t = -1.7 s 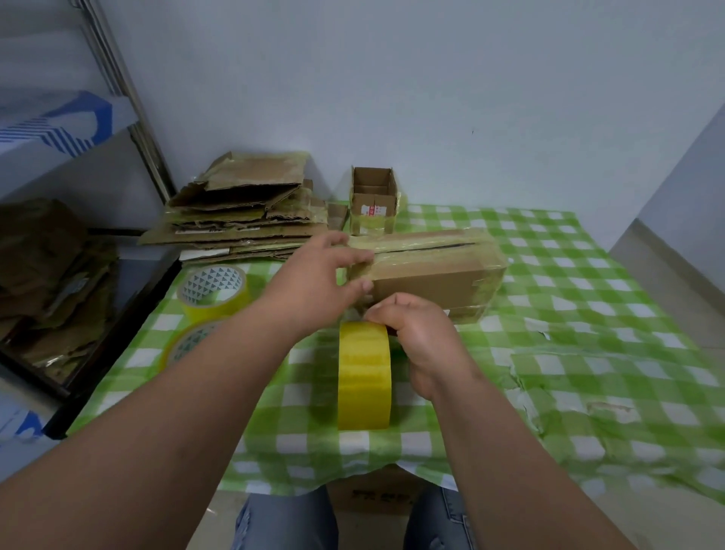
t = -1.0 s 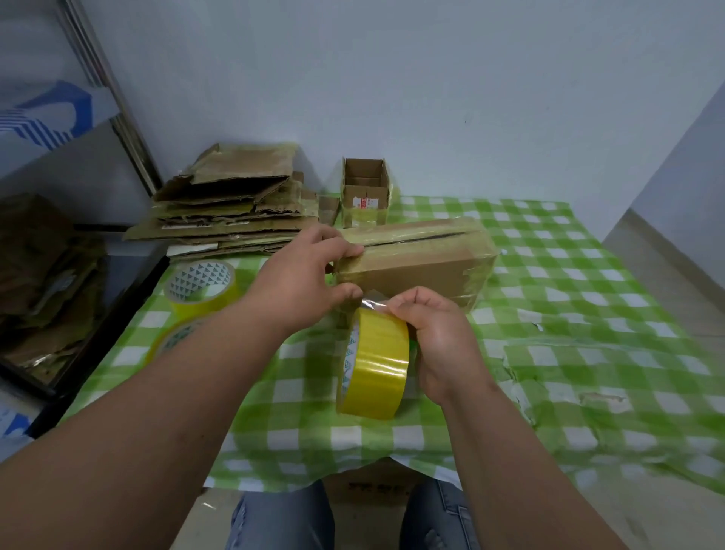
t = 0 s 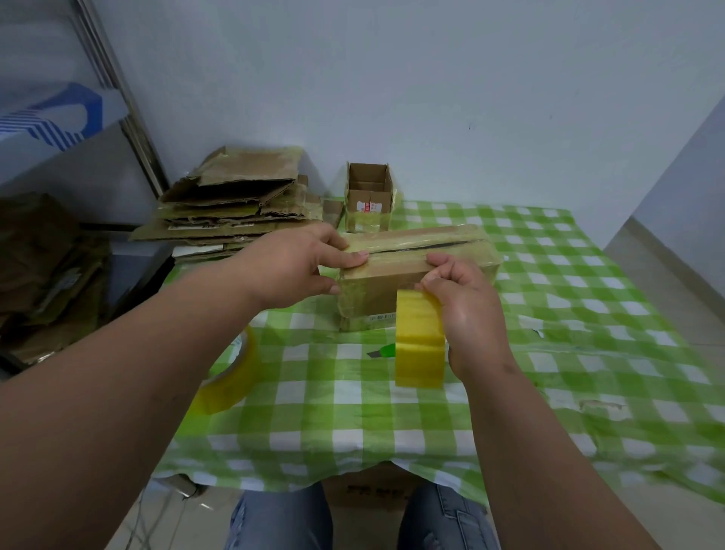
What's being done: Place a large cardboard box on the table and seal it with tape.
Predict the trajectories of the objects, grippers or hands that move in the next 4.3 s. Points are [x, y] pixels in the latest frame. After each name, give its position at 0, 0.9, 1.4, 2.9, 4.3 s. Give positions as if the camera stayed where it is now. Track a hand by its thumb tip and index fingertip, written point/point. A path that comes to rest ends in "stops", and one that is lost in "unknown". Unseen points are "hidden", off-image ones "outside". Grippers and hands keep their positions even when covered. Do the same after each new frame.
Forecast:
yellow tape roll: [419, 338] [392, 339] [374, 351] [337, 355] [326, 374]
left hand: [338, 289]/[369, 254] [350, 263]/[357, 234] [384, 331]/[372, 305] [311, 301]/[309, 313] [346, 244]/[335, 240]
right hand: [422, 280]/[421, 286] [408, 286]/[402, 290] [372, 301]/[367, 312] [315, 341]/[359, 292] [488, 240]/[485, 236]

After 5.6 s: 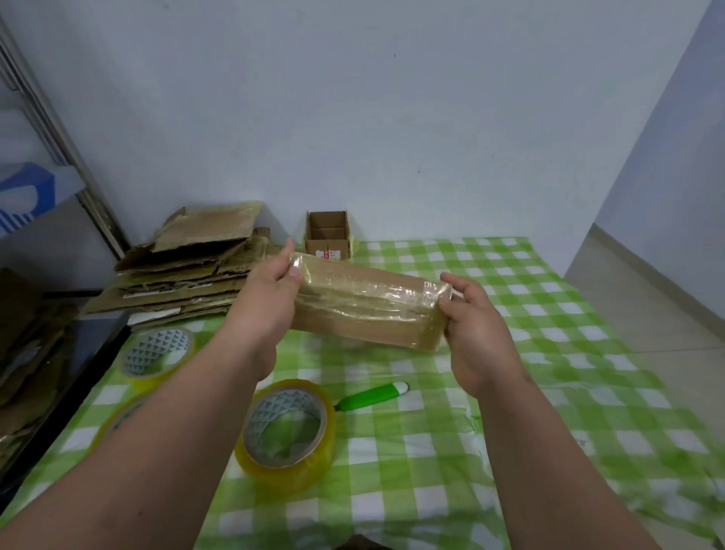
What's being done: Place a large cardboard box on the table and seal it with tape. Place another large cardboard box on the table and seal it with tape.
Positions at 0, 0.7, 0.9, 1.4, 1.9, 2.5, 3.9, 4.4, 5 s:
long brown cardboard box: [369, 302] [353, 303] [356, 289] [409, 233] [379, 216] [371, 217] stops
cardboard box with white labels: [202, 230] [202, 230] [202, 230] [202, 230] [204, 227] [213, 241] [258, 202] [303, 262] [321, 296]
left hand: [293, 261]/[289, 232] [278, 326]/[290, 297] [277, 313]/[288, 277] [296, 275]/[290, 244] [256, 256]/[254, 224] [233, 258]/[244, 238] [211, 130]/[234, 122] [315, 189]/[339, 178] [242, 242]/[244, 249]
right hand: [433, 300]/[432, 277] [415, 325]/[414, 306] [404, 317]/[431, 296] [403, 288]/[464, 263] [364, 271]/[425, 246] [359, 274]/[423, 245] [328, 262]/[351, 219] [364, 241]/[355, 236] [383, 288]/[393, 255]

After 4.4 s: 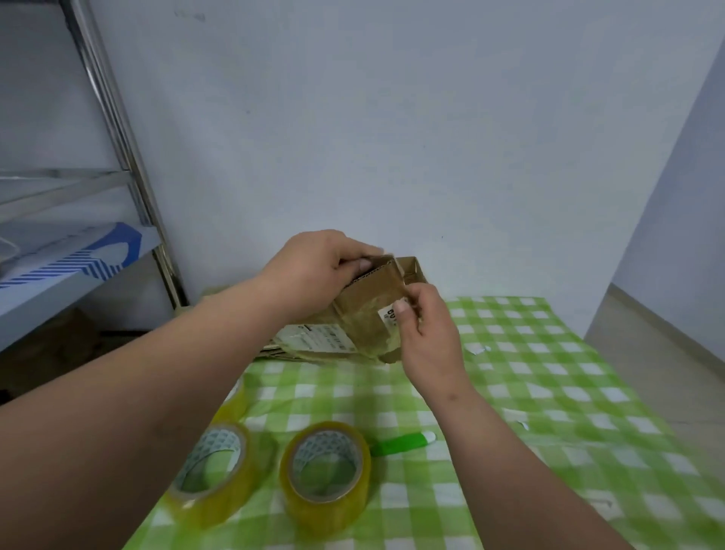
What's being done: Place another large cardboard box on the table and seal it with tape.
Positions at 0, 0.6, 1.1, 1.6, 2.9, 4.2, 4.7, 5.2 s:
cardboard box with white labels: [346, 315] [358, 346] [363, 344] [361, 348] [364, 357] [359, 368] stops
left hand: [365, 258]/[384, 250] [297, 297]/[295, 302] [315, 320]/[302, 281] [330, 334]/[330, 341] [329, 334]/[307, 279] [356, 356]/[351, 325] [350, 360]/[348, 317] [339, 343]/[342, 308]
right hand: [402, 300]/[395, 296] [415, 342]/[425, 313] [411, 349]/[429, 290] [410, 302]/[395, 298] [401, 329]/[416, 303] [373, 346]/[370, 323] [370, 352]/[372, 322] [376, 349]/[372, 327]

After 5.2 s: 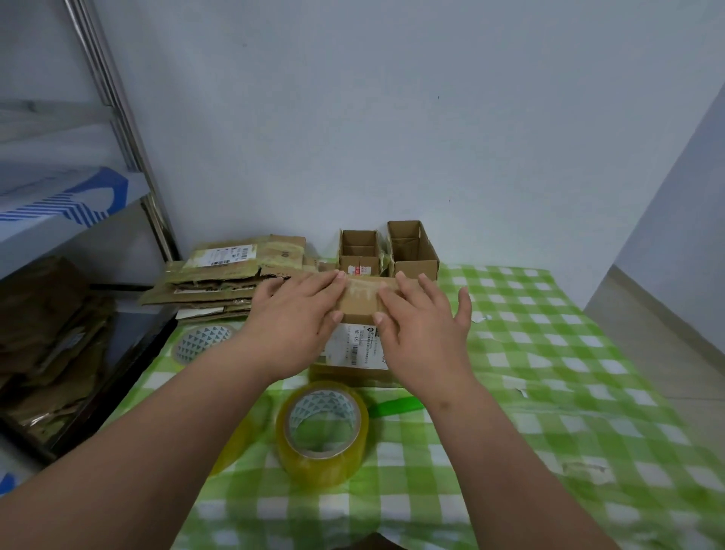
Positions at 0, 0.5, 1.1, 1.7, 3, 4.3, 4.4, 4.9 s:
yellow tape roll: [322, 433] [322, 433] [319, 425] [320, 423] [476, 245] [467, 290] [467, 290] [469, 300]
left hand: [341, 302]/[344, 265] [293, 351]/[295, 310] [253, 397]/[277, 358] [273, 377]/[269, 389] [264, 205]/[271, 214] [287, 270]/[293, 268] [290, 277]/[295, 274] [301, 301]/[302, 300]
right hand: [379, 309]/[375, 287] [343, 375]/[338, 364] [318, 450]/[317, 442] [332, 446]/[333, 441] [490, 180]/[484, 215] [439, 239]/[460, 256] [438, 240]/[464, 253] [450, 249]/[466, 269]

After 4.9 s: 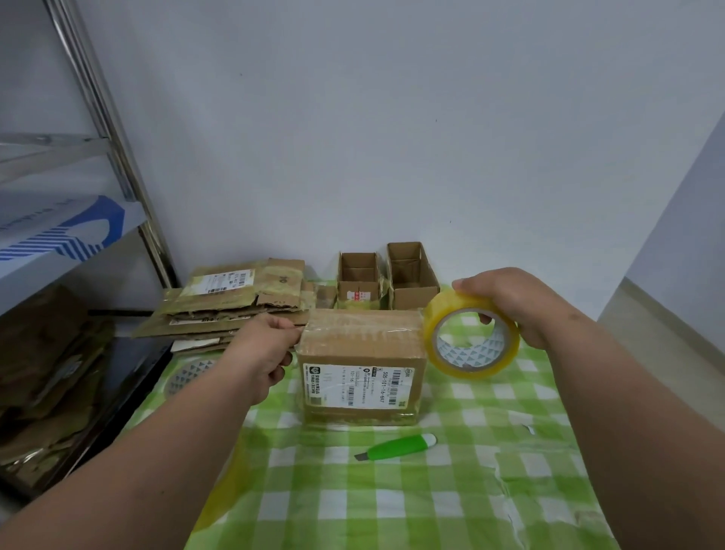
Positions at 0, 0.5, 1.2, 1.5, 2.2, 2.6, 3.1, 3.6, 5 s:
cardboard box with white labels: [361, 366] [363, 367] [371, 371] [379, 372] [369, 367] [344, 378] [337, 381] [334, 376] [341, 367]
yellow tape roll: [471, 335] [470, 344] [470, 360] [476, 369] [435, 397] [409, 448] [402, 506] [375, 494] [360, 455]
left hand: [297, 335]/[298, 335] [331, 318]/[318, 331] [389, 332]/[346, 295] [394, 334]/[371, 296] [387, 398]/[382, 317] [368, 428]/[369, 338] [336, 411]/[351, 336] [350, 399]/[343, 332] [335, 376]/[340, 340]
right hand: [450, 282]/[468, 304] [460, 291]/[472, 313] [476, 308]/[481, 342] [500, 332]/[479, 346] [453, 364]/[440, 374] [439, 442]/[416, 428] [406, 468]/[395, 488] [374, 462]/[361, 469] [412, 448]/[409, 430]

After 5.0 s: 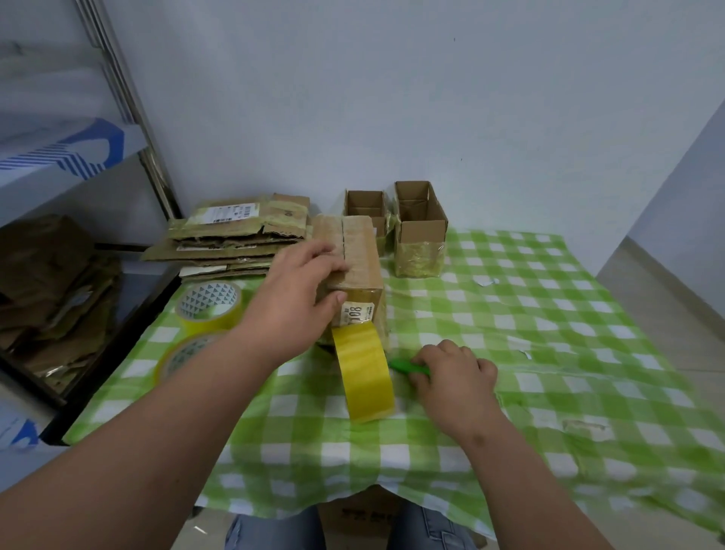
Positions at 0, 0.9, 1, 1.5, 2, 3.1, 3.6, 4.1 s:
yellow tape roll: [364, 371] [372, 369] [372, 370] [370, 369] [367, 369] [360, 375] [359, 377] [372, 385]
green utility knife: [408, 366] [382, 318] [381, 318] [374, 319] [363, 315] [398, 350] hidden hidden
left hand: [342, 292]/[347, 258] [359, 331]/[329, 306] [358, 334]/[334, 308] [353, 332]/[345, 329] [350, 329]/[342, 326] [346, 347]/[343, 330] [347, 330]/[343, 330] [362, 285]/[361, 239]
right hand: [413, 364]/[411, 351] [387, 326]/[381, 322] [387, 322]/[382, 320] [370, 313]/[363, 313] [361, 306]/[360, 312] [385, 314]/[377, 322] [366, 322]/[369, 326] [376, 327]/[375, 330]

